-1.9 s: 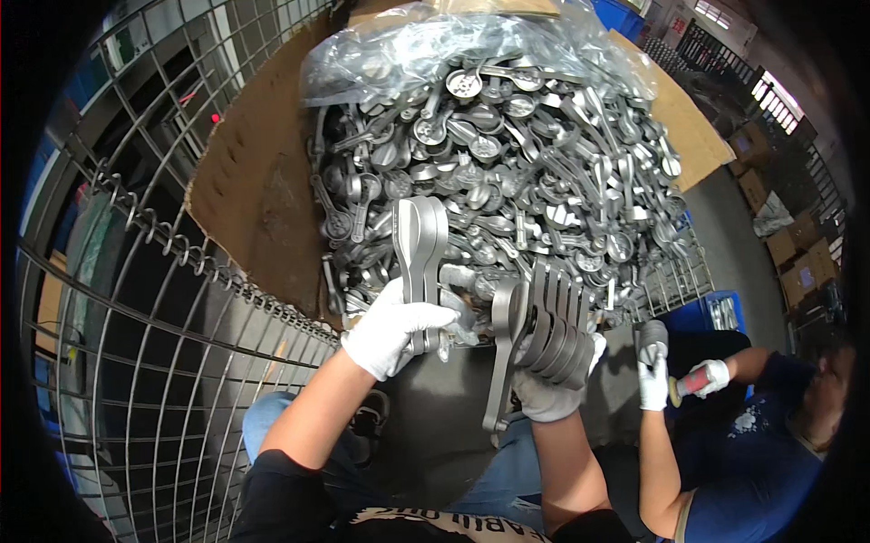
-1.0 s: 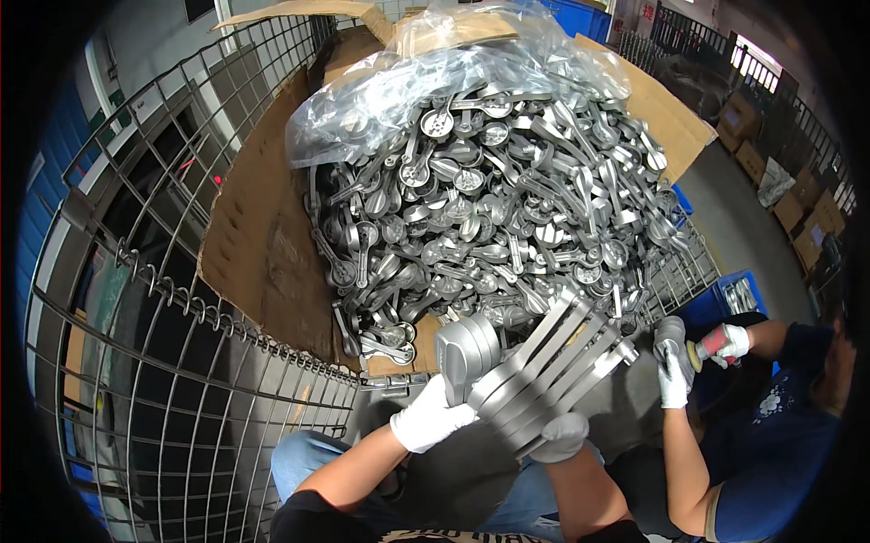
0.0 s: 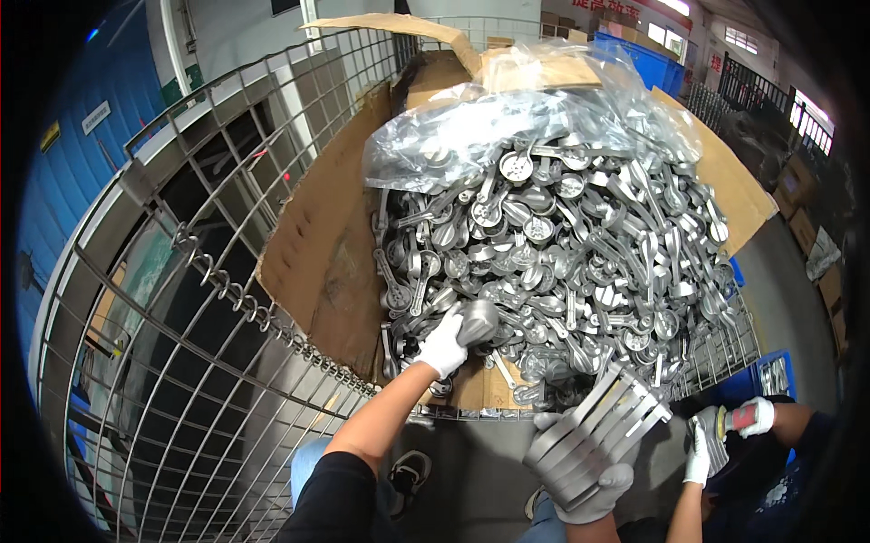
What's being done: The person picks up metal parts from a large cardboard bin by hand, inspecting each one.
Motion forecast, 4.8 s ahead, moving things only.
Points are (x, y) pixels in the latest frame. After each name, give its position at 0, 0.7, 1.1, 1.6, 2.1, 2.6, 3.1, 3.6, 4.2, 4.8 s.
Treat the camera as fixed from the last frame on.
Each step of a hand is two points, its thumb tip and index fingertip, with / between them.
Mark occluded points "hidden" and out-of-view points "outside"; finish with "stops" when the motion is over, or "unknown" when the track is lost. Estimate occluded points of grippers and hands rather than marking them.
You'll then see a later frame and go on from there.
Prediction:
stack of silver metal faucet handles: (474, 324) (425, 341) (436, 380) (453, 417) (452, 434) (437, 422) (430, 409) (426, 372) (423, 332) (457, 445)
stack of silver metal faucet handles: (595, 436) (583, 421) (545, 426) (575, 417) (527, 455) (558, 443) (540, 450) (560, 451) (561, 433) (602, 427)
left hand: (461, 340)/(463, 317) (442, 380)/(442, 368) (442, 408)/(463, 390) (465, 460)/(479, 433) (480, 465)/(488, 427) (459, 455)/(473, 418) (447, 432)/(453, 403) (434, 313)/(421, 298) (429, 350)/(443, 342) (443, 479)/(494, 448)
right hand: (610, 472)/(604, 399) (578, 468)/(544, 403) (548, 480)/(501, 425) (597, 421)/(564, 391) (512, 511)/(491, 444) (585, 463)/(515, 426) (578, 457)/(512, 437) (601, 453)/(533, 433) (601, 442)/(537, 414) (549, 417)/(582, 397)

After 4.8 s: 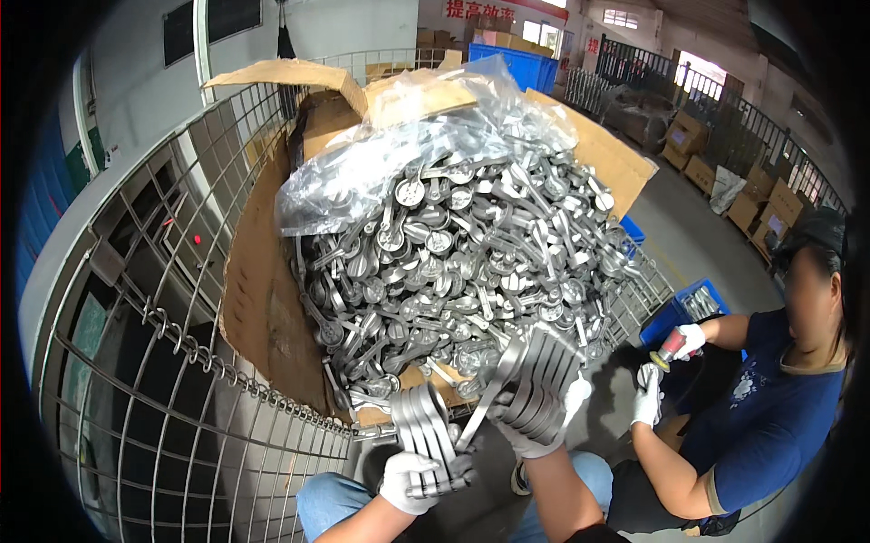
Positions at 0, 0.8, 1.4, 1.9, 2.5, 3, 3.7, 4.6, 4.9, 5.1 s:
stack of silver metal faucet handles: (428, 434) (417, 424) (430, 418) (399, 407) (392, 408) (401, 409) (440, 405) (446, 417) (444, 408) (452, 398)
stack of silver metal faucet handles: (542, 384) (548, 400) (504, 423) (503, 423) (508, 421) (499, 423) (496, 435) (516, 401) (509, 401) (521, 400)
left hand: (430, 465)/(460, 428) (442, 476)/(450, 424) (454, 471)/(454, 422) (411, 443)/(431, 405) (414, 445)/(420, 387) (414, 443)/(430, 409) (456, 432)/(420, 391) (386, 394)/(438, 391) (442, 431)/(424, 398) (463, 450)/(420, 392)
right hand: (494, 390)/(516, 366) (553, 457)/(511, 378) (500, 476)/(475, 418) (514, 472)/(463, 414) (523, 454)/(466, 414) (517, 453)/(462, 416) (515, 476)/(469, 423) (547, 394)/(496, 384) (535, 404)/(493, 382) (539, 390)/(513, 371)

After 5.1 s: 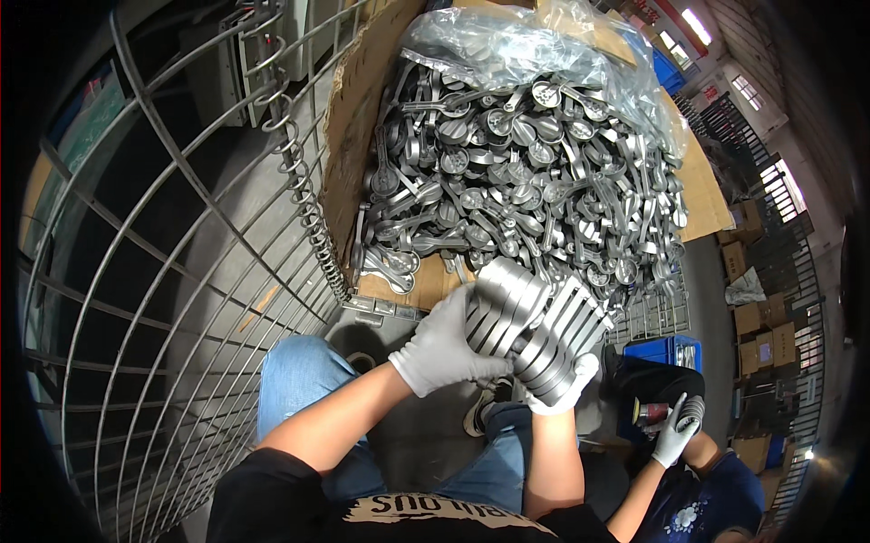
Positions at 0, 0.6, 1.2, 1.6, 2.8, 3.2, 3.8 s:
stack of silver metal faucet handles: (504, 307) (537, 308) (507, 283) (462, 265) (473, 301) (472, 300) (450, 305)
stack of silver metal faucet handles: (559, 342) (572, 348) (583, 351) (572, 343) (570, 339) (581, 344) (561, 334)
left hand: (507, 368)/(480, 285) (520, 354)/(498, 266) (520, 309)/(517, 286) (440, 227)/(468, 231) (455, 336)/(506, 292) (459, 320)/(488, 301) (442, 292)/(460, 286)
right hand: (581, 342)/(565, 311) (607, 362)/(572, 316) (624, 368)/(578, 321) (616, 359)/(575, 319) (591, 362)/(562, 307) (602, 359)/(572, 312) (581, 339)/(549, 303)

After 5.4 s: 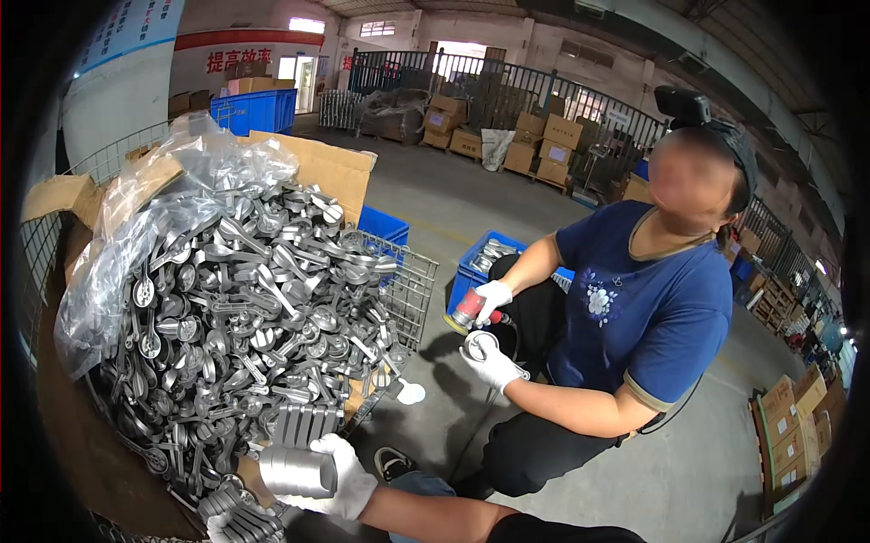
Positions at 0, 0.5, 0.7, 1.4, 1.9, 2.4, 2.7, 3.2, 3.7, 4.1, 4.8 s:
stack of silver metal faucet handles: (300, 453) (302, 455) (300, 454) (300, 454) (300, 455) (300, 457) (300, 458) (307, 462) (319, 444) (305, 456) (304, 457)
left hand: (233, 507)/(228, 515) (237, 508)/(232, 511) (238, 510)/(231, 510) (221, 513)/(224, 504) (228, 509)/(229, 515) (232, 508)/(232, 517) (228, 508)/(225, 517) (232, 511)/(243, 495) (232, 512)/(249, 493) (229, 517)/(240, 496) (226, 519)/(235, 496)
right hand: (307, 442)/(273, 447) (305, 444)/(274, 450) (307, 445)/(277, 451) (307, 442)/(276, 450) (306, 443)/(277, 448) (307, 444)/(275, 451) (307, 444)/(275, 452) (314, 455)/(284, 454) (338, 421)/(308, 428) (310, 464)/(292, 457) (323, 442)/(281, 450)

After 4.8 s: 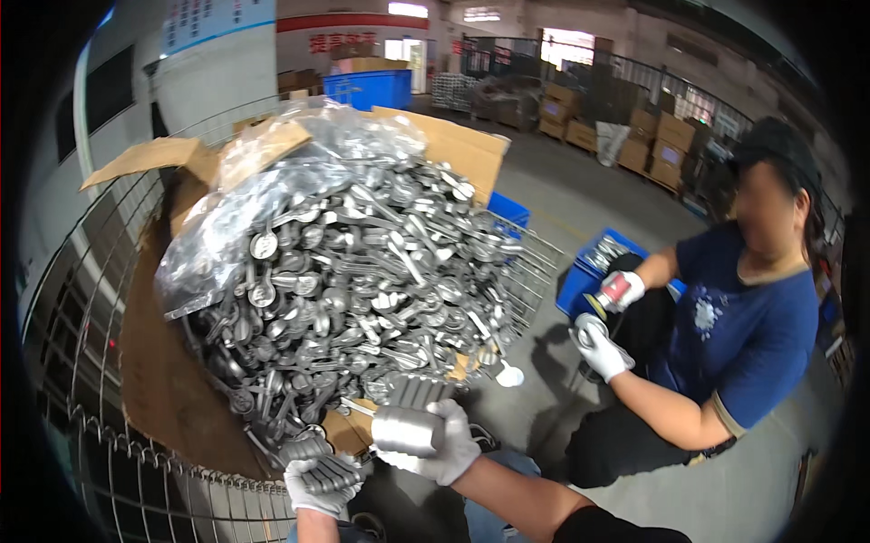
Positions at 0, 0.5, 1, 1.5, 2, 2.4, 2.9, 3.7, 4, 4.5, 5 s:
stack of silver metal faucet handles: (319, 463) (295, 459) (310, 453) (322, 454) (315, 461) (326, 480) (339, 484) (306, 470) (315, 481) (319, 475) (318, 485)
stack of silver metal faucet handles: (411, 417) (424, 406) (430, 403) (423, 402) (434, 396) (441, 391) (437, 392) (439, 389) (429, 414) stops
left hand: (307, 464)/(322, 445) (291, 468)/(303, 447) (313, 460)/(324, 453) (338, 451)/(341, 458) (317, 480)/(308, 490) (324, 485)/(319, 491) (337, 500)/(335, 501) (307, 489)/(329, 462) (307, 480)/(326, 460) (316, 476)/(338, 469) (307, 489)/(336, 470)
right hand: (434, 405)/(387, 407) (450, 389)/(396, 396) (453, 394)/(407, 391) (437, 392)/(410, 393) (459, 384)/(415, 385) (467, 379)/(423, 378) (462, 378)/(422, 378) (461, 374)/(415, 379) (437, 455)/(395, 415) (405, 453)/(417, 409) (424, 426)/(436, 406)

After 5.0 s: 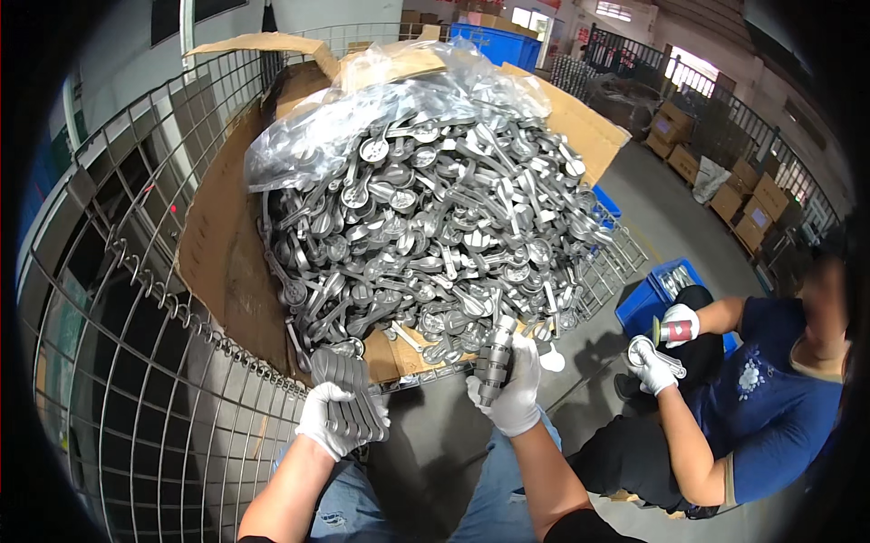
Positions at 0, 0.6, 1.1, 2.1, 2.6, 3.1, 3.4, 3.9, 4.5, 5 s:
stack of silver metal faucet handles: (348, 395) (326, 383) (326, 387) (331, 384) (338, 383) (346, 390) (336, 387) (345, 386) stops
stack of silver metal faucet handles: (495, 356) (381, 442) (399, 371) (473, 353) (460, 359) (456, 368) (471, 355) (547, 347) (489, 361) (481, 363)
left hand: (338, 395)/(372, 386) (341, 388)/(336, 377) (317, 383)/(333, 369) (325, 383)/(336, 372) (330, 382)/(341, 368) (344, 383)/(339, 397) (331, 383)/(325, 395) (337, 379)/(326, 392) (329, 379)/(325, 395) (342, 380)/(317, 391)
right hand: (484, 367)/(506, 351) (404, 447)/(389, 389) (401, 404)/(428, 351) (477, 352)/(451, 349) (467, 352)/(443, 356) (463, 352)/(446, 358) (482, 350)/(456, 347) (559, 365)/(522, 328) (505, 352)/(478, 351) (497, 350)/(473, 351)

